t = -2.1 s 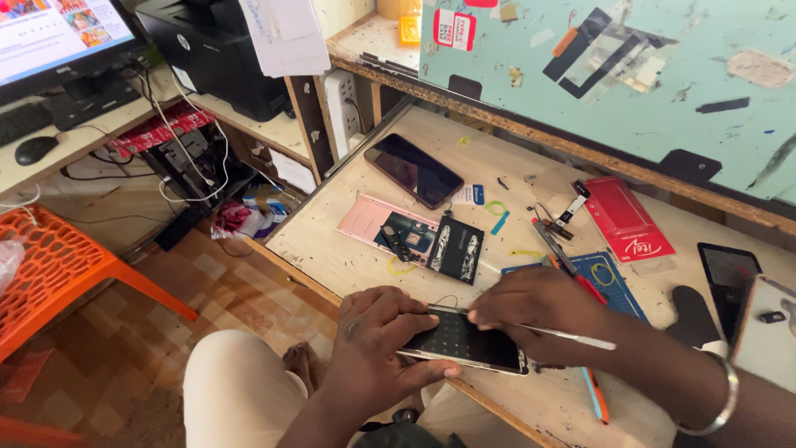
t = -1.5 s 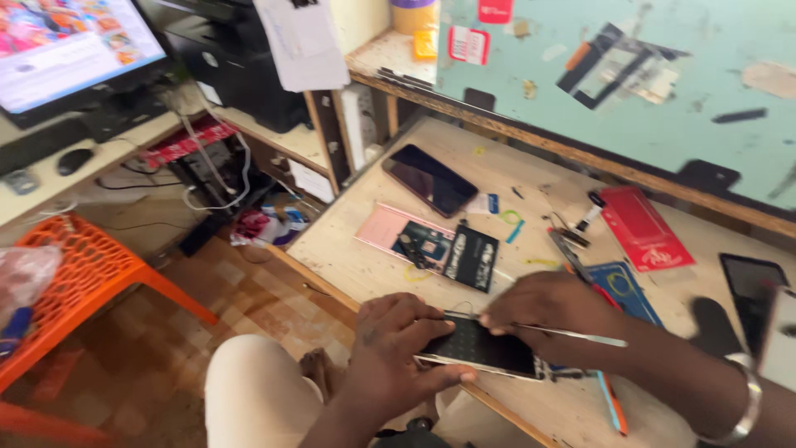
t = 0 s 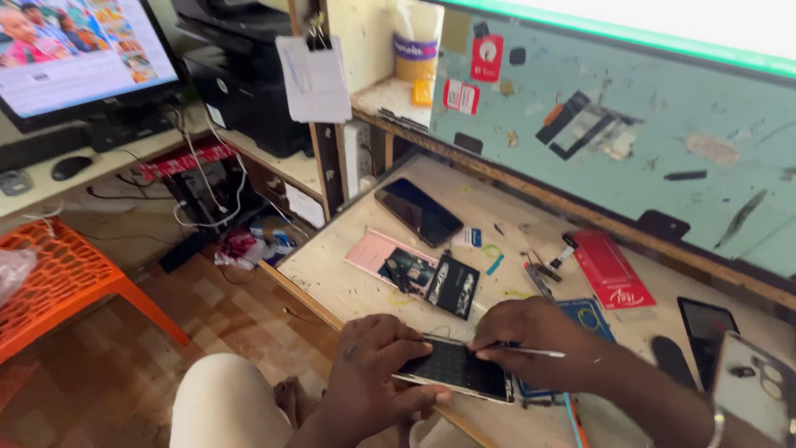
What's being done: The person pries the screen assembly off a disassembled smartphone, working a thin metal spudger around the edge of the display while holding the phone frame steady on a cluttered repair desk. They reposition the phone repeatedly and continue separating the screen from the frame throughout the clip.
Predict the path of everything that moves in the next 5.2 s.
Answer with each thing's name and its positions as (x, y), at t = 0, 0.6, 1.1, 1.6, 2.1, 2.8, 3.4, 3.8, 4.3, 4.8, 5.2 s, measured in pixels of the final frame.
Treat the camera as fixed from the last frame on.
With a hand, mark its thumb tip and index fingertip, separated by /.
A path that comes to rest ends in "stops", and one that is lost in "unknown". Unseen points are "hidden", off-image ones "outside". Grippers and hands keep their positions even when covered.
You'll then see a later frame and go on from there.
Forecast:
thin metal spudger: (529, 351) (551, 352) (555, 352) (554, 348) (548, 346) (536, 352) (560, 364) (564, 367) (563, 359) (553, 348) (553, 345)
right hand: (485, 361)/(482, 351) (494, 364)/(491, 356) (502, 365)/(494, 354) (504, 365)/(500, 355) (504, 362)/(497, 356) (492, 356)/(484, 353) (510, 365)/(511, 355) (515, 368)/(519, 359) (512, 363)/(517, 353) (498, 358)/(515, 349) (503, 354)/(520, 346)

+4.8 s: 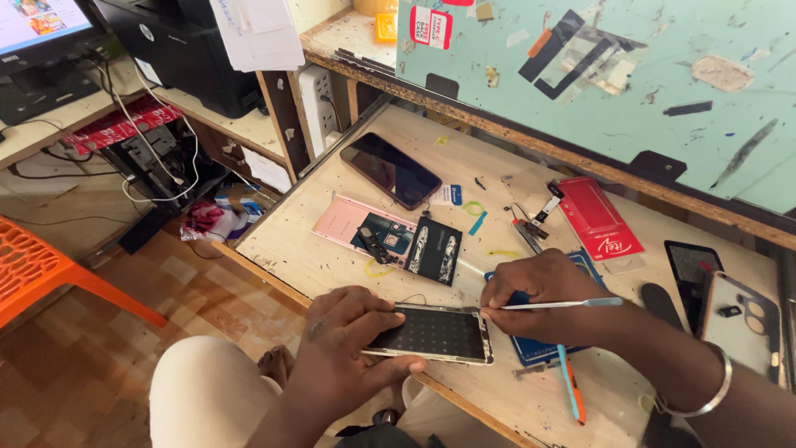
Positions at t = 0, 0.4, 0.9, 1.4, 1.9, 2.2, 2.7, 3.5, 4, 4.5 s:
thin metal spudger: (541, 305) (542, 301) (540, 301) (526, 302) (527, 323) (537, 325) (523, 316) (525, 321) (517, 324) (494, 291)
right hand: (485, 319)/(502, 308) (490, 315)/(508, 305) (487, 313)/(503, 305) (476, 309)/(488, 300) (473, 332)/(482, 321) (477, 332)/(490, 322) (469, 325)/(482, 315) (470, 330)/(480, 322) (465, 333)/(471, 324) (525, 307)/(503, 286)

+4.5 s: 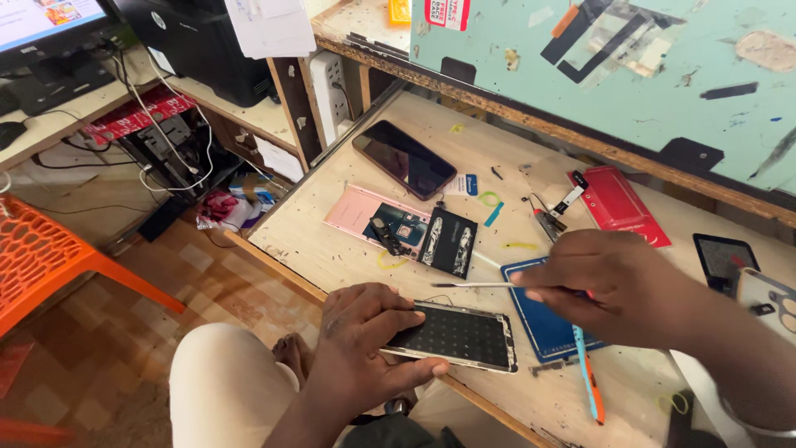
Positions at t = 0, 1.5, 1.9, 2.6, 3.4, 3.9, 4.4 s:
thin metal spudger: (510, 285) (517, 313) (519, 311) (512, 308) (493, 311) (476, 312) (540, 177)
right hand: (542, 302)/(520, 280) (575, 348)/(541, 324) (559, 337)/(532, 319) (554, 340)/(527, 317) (538, 340)/(514, 320) (532, 346)/(500, 321) (581, 231)/(563, 220)

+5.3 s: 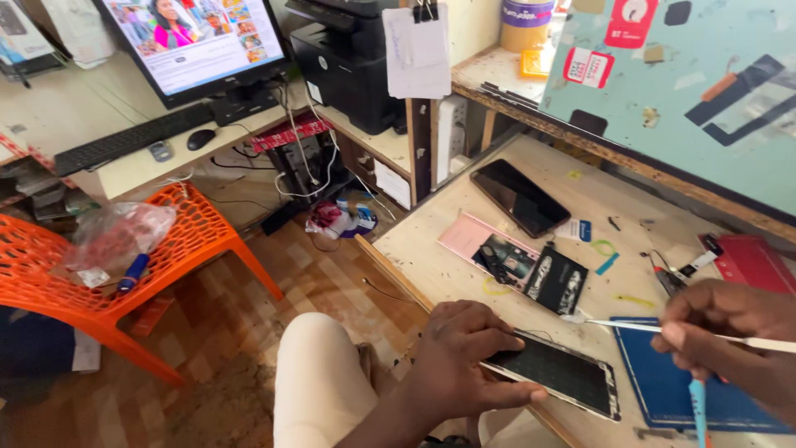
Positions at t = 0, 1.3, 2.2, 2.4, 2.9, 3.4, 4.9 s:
thin metal spudger: (678, 332) (654, 366) (642, 372) (618, 368) (638, 369) (639, 369) (644, 379)
left hand: (539, 399)/(513, 349) (532, 404)/(507, 350) (531, 405)/(508, 351) (530, 409)/(510, 353) (535, 412)/(514, 353) stops
right hand: (676, 327)/(680, 321) (688, 393)/(680, 378) (656, 398)/(643, 380) (640, 393)/(630, 377) (638, 383)/(636, 376) (630, 382)/(633, 375) (627, 390)/(621, 375)

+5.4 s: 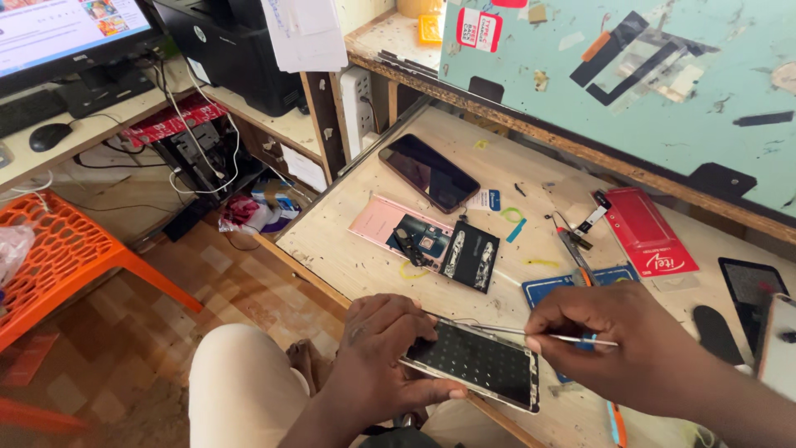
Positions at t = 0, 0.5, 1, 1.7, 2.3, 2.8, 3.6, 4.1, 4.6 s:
phone frame with black dotted panel: (469, 356) (468, 352) (474, 350) (472, 351) (470, 351) (467, 352) (475, 345) (474, 344) (475, 333)
thin metal spudger: (537, 333) (525, 329) (531, 318) (525, 317) (543, 313) (512, 326) (510, 326) (518, 322) (512, 318)
left hand: (461, 398)/(428, 336) (464, 393)/(425, 338) (468, 382)/(428, 339) (470, 381)/(429, 336) (469, 384)/(428, 334) (468, 387)/(424, 338) (431, 367)/(414, 327) (460, 355)/(423, 285) (428, 327)/(408, 268)
right hand: (530, 347)/(535, 341) (523, 340)/(528, 331) (524, 325)/(530, 317) (523, 328)/(528, 320) (562, 324)/(552, 315) (542, 355)/(525, 333) (551, 364)/(532, 342) (552, 354)/(542, 333) (548, 353)/(535, 331)

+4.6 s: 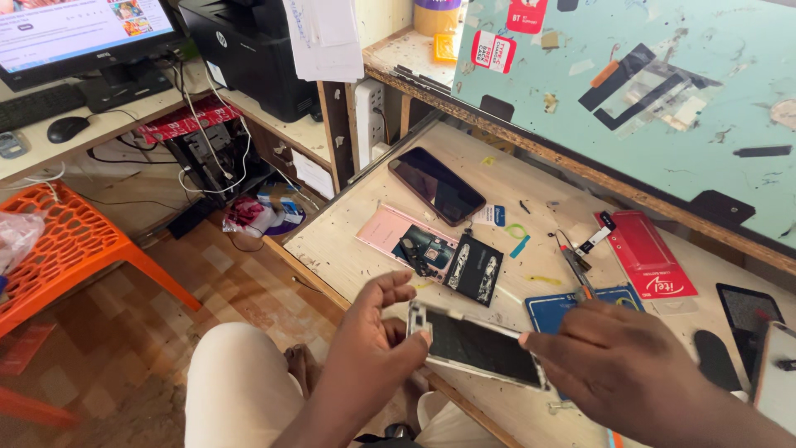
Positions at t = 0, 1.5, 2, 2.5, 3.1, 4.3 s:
phone frame with black dotted panel: (475, 345) (476, 375) stops
thin metal spudger: (512, 332) (504, 357) (522, 361) (537, 360) (526, 358) (543, 356)
left hand: (428, 336)/(411, 277) (436, 398)/(415, 358) (431, 397)/(416, 358) (430, 398)/(416, 358) stops
right hand: (546, 369)/(534, 346) (567, 395)/(532, 367) (570, 396)/(532, 368) (584, 391)/(569, 371) (565, 386)/(549, 366) (569, 379)/(555, 361)

